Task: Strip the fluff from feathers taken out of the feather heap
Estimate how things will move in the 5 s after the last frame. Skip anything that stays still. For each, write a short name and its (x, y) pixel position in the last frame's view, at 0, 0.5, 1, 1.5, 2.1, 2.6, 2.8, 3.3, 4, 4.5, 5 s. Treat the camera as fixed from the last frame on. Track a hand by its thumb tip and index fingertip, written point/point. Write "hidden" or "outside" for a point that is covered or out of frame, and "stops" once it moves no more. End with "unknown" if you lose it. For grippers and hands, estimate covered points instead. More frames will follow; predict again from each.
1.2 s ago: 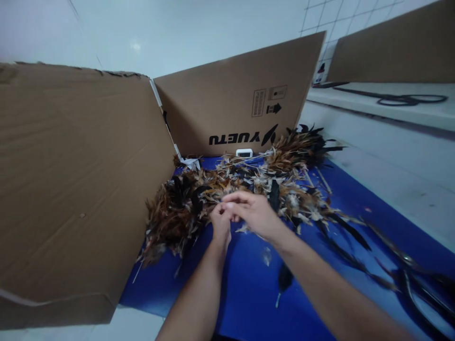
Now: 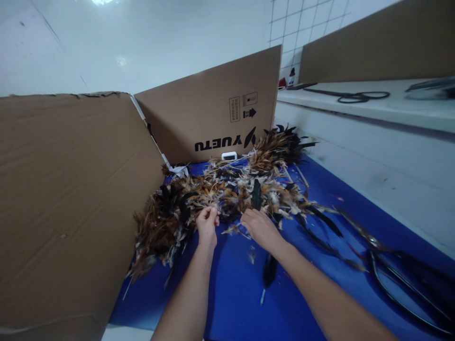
small bunch of brown fluffy feathers: (213, 198) (225, 201) (234, 206) (234, 205) (235, 206) stops
left hand: (217, 208)/(216, 211) (227, 212)/(225, 216) (236, 217)/(231, 219) (235, 217)/(231, 219) (238, 219)/(236, 221) (241, 222)/(238, 225) (241, 222)/(239, 226) (242, 224)/(240, 228) stops
right hand: (243, 220)/(243, 224) (252, 210)/(249, 214) (255, 208)/(251, 210) (249, 214)/(245, 209) (245, 214)/(245, 220) stops

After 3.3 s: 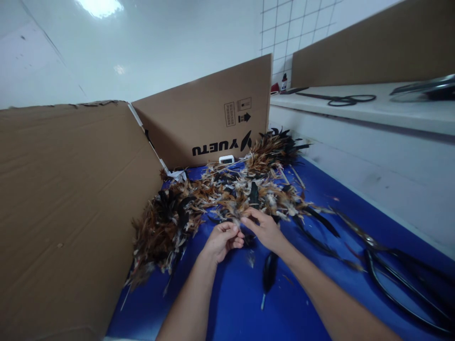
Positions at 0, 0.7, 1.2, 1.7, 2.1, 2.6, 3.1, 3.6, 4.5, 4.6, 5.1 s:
small bunch of brown fluffy feathers: (234, 211) (234, 212) (234, 212) (235, 212) (235, 211) (207, 201) (208, 202) (214, 202) (236, 209) stops
left hand: (240, 227)/(238, 231) (239, 227)/(238, 231) (240, 227)/(239, 232) (240, 228)/(239, 233) (240, 227)/(238, 230) (212, 212)/(211, 214) (212, 212)/(210, 213) (217, 213)/(216, 216) (238, 221)/(240, 226) (239, 222)/(242, 227) (241, 224)/(244, 229)
right hand: (243, 218)/(242, 222) (243, 218)/(243, 222) (243, 218)/(242, 222) (242, 219)/(241, 222) (242, 220)/(241, 223) (247, 228)/(247, 233) (244, 238)/(246, 241) (243, 224)/(244, 227) (242, 218)/(246, 213) (244, 217)/(246, 212) (246, 217)/(245, 213)

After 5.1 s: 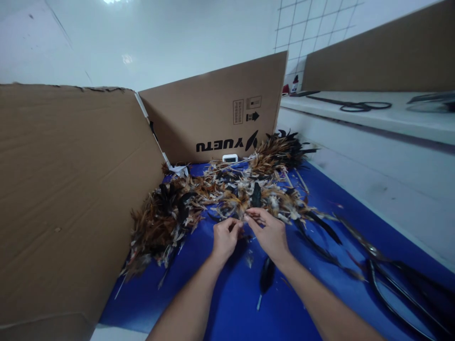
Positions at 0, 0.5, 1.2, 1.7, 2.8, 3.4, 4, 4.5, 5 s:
small bunch of brown fluffy feathers: (238, 207) (238, 207) (234, 206) (214, 198) (213, 198) (214, 198) (215, 198) (229, 205) hidden
brown feather: hidden hidden hidden hidden hidden (255, 205) (262, 199) (269, 196) (169, 183)
left hand: (242, 223)/(244, 228) (241, 223)/(243, 227) (232, 218)/(233, 222) (214, 208)/(213, 212) (215, 209)/(214, 211) (216, 208)/(215, 212) (218, 209)/(217, 213) (228, 214)/(228, 218) (227, 214)/(228, 219)
right hand: (248, 217)/(246, 212) (245, 218)/(244, 214) (266, 204)/(265, 201) (256, 214)/(253, 208) (256, 212)/(254, 215) (261, 206)/(261, 209) (273, 200)/(272, 202) (275, 194)/(278, 195) (180, 177)/(176, 172)

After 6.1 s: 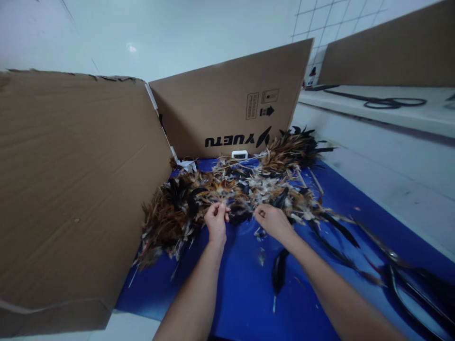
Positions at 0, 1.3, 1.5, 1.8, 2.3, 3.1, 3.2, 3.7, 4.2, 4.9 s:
small bunch of brown fluffy feathers: (223, 196) (252, 216) (256, 223) (260, 234) (264, 240) (266, 242) (266, 242) (264, 235) (261, 227) (222, 193)
golden-brown feather: hidden (269, 205) (275, 209) (277, 225) (280, 230) (280, 235) (280, 235) (276, 225) (271, 216) hidden
left hand: (225, 203)/(223, 206) (250, 219)/(249, 227) (257, 230)/(255, 236) (267, 246)/(261, 249) (265, 248)/(261, 252) (264, 249)/(260, 255) (264, 250)/(259, 254) (262, 239)/(257, 242) (258, 228)/(254, 234) (226, 206)/(222, 208)
right hand: (258, 214)/(256, 218) (278, 204)/(277, 202) (272, 210)/(270, 209) (269, 225)/(266, 224) (271, 235)/(265, 237) (276, 239)/(267, 243) (277, 240)/(267, 244) (267, 230)/(264, 228) (270, 220)/(264, 217) (272, 223)/(269, 224)

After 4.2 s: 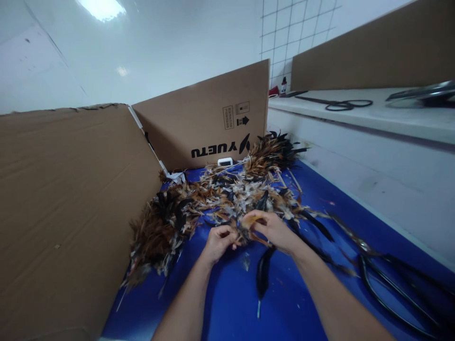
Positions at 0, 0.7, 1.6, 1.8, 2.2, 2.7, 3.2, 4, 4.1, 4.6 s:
small bunch of brown fluffy feathers: (242, 232) (204, 203) (218, 208) (224, 209) (233, 214) (235, 215) stops
slender reddish-brown feather: hidden hidden (253, 208) (250, 216) (252, 226) (260, 232) (258, 236) (254, 237) stops
left hand: (239, 234)/(237, 241) (208, 215)/(205, 218) (219, 218)/(220, 223) (224, 219)/(224, 224) (233, 225)/(233, 231) (236, 227)/(237, 234) (238, 228)/(238, 235) stops
right hand: (248, 224)/(243, 222) (253, 227)/(252, 229) (251, 220)/(254, 215) (248, 221)/(252, 222) (244, 226)/(244, 224) (246, 228)/(243, 225) (244, 232)/(240, 228) (243, 232)/(240, 231) stops

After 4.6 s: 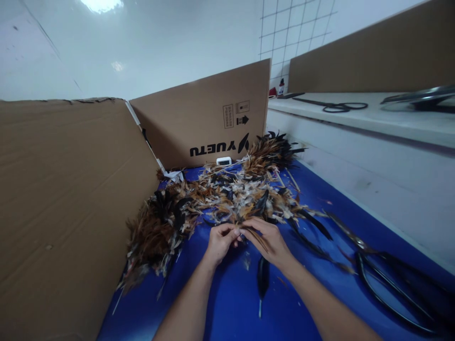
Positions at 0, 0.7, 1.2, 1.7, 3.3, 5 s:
small bunch of brown fluffy feathers: (236, 217) (232, 211) (225, 208) (225, 208) (227, 209) (233, 209)
left hand: (240, 230)/(241, 235) (232, 224)/(233, 230) (228, 222)/(227, 228) (229, 223)/(227, 227) (232, 224)/(231, 229) (230, 220)/(229, 227)
right hand: (245, 230)/(240, 232) (244, 228)/(242, 219) (247, 240)/(235, 238) (324, 301)/(304, 295) (397, 281)/(393, 277) unknown

